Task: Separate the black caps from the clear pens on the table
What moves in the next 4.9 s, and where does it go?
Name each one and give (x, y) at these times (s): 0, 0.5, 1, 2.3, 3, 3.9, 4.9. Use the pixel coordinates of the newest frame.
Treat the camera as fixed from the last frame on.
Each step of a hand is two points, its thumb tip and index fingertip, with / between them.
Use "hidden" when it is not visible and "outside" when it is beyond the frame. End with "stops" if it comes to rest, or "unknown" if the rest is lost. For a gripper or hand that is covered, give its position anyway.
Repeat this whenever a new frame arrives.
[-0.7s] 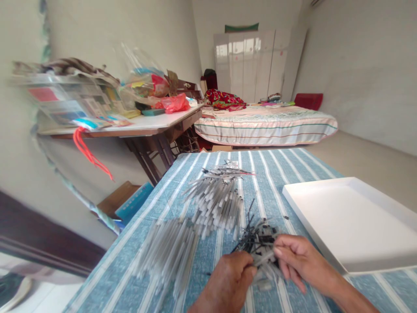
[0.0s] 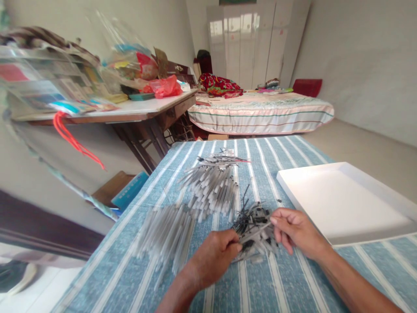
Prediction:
clear pen barrel: (250, 236) (221, 211) (233, 212) hidden hidden hidden hidden
black pen cap with refill: (270, 223) (272, 211) (249, 249) (275, 227) (271, 226) (276, 229) hidden
left hand: (236, 246)/(236, 258) (226, 220)/(228, 222) (233, 202)/(236, 211) (188, 240)/(192, 239) (178, 250)/(181, 256) (225, 211)/(225, 215) (238, 224)/(240, 225)
right hand: (271, 218)/(276, 230) (270, 215)/(271, 222) (244, 262)/(254, 287) (270, 228)/(267, 227) (270, 233)/(266, 230) (271, 230)/(267, 231) (275, 223)/(272, 225)

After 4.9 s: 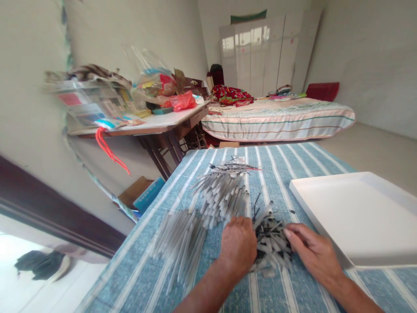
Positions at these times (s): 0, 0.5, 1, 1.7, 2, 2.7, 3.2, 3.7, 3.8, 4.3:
clear pen barrel: (262, 217) (271, 246) (274, 254) (274, 255) (273, 254) (272, 256) stops
left hand: (249, 232)/(251, 232) (253, 265)/(259, 266) (261, 269)/(268, 264) (261, 264)/(263, 268) (260, 264)/(262, 269) (260, 266)/(262, 268) (258, 265)/(260, 265) (259, 267)/(261, 268) (259, 268)/(262, 270) (256, 265)/(262, 273)
right hand: (287, 234)/(285, 235) (288, 230)/(296, 250) (284, 242)/(290, 260) (281, 248)/(287, 264) (280, 246)/(288, 267) (278, 247)/(277, 255) (276, 243)/(282, 261) (275, 251)/(281, 260) (277, 254)/(281, 259) (282, 235)/(281, 241)

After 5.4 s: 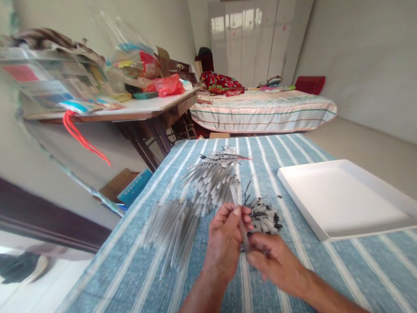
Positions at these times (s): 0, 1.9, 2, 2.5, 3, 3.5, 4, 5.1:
right hand: (249, 248)/(255, 259) (276, 210)/(273, 212) (277, 209)/(275, 215) (270, 218)/(279, 239) (268, 222)/(273, 237) (266, 226)/(265, 226) (265, 225)/(266, 229) (270, 216)/(266, 218)

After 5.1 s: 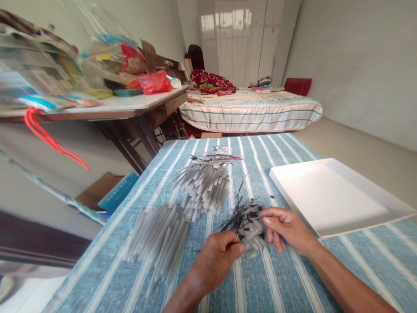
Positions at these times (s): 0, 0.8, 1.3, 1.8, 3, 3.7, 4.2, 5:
clear pen barrel: (251, 237) (224, 207) (232, 208) hidden (191, 239) stops
black pen cap with refill: (263, 221) (270, 209) (260, 220) (250, 231) (275, 218) hidden hidden hidden
left hand: (244, 246)/(242, 260) (231, 217)/(233, 217) (238, 203)/(242, 214) (174, 221)/(169, 232) (232, 221)/(236, 220) (243, 246)/(246, 252) (241, 244)/(244, 249) (242, 242)/(243, 252)
right hand: (264, 220)/(260, 221) (270, 213)/(267, 217) (242, 242)/(250, 266) (250, 237)/(253, 240) (267, 218)/(268, 226) (261, 234)/(268, 247) (260, 234)/(262, 237) (259, 233)/(260, 234)

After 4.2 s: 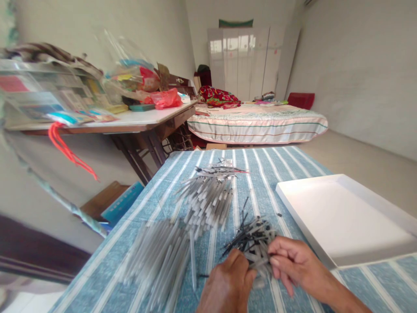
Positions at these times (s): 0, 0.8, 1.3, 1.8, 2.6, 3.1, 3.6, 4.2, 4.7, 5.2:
clear pen barrel: (260, 263) (260, 258) (256, 257) (235, 256) (226, 221) (164, 216) hidden hidden hidden hidden
black pen cap with refill: hidden hidden (274, 245) (276, 237) (242, 262) (256, 251) (276, 231) (285, 229) stops
left hand: (248, 270)/(251, 277) (249, 268)/(251, 281) (249, 261)/(246, 284) (231, 261)/(225, 276) (236, 219)/(233, 226) (165, 218)/(165, 228) (194, 254)/(194, 237) (178, 258)/(185, 245) (169, 265)/(180, 246) (176, 260)/(181, 244)
right hand: (269, 259)/(272, 263) (268, 258)/(269, 259) (275, 247)/(274, 246) (282, 235)/(285, 245) (239, 262)/(246, 294) (250, 262)/(262, 275) (272, 231)/(272, 230) (281, 227)/(277, 230) stops

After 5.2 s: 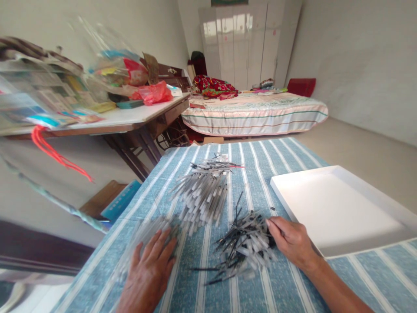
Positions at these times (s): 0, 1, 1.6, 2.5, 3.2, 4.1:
clear pen barrel: hidden hidden (253, 247) (248, 245) (250, 252) (194, 217)
left hand: (171, 257)/(176, 242) (234, 234)/(241, 229) (243, 258)/(245, 262) (239, 254)/(242, 264) (240, 258)/(244, 274) (198, 232)/(197, 237)
right hand: (270, 225)/(267, 227) (267, 226)/(270, 239) (260, 240)/(266, 254) (254, 241)/(257, 248) (258, 246)/(264, 252) (272, 219)/(275, 230)

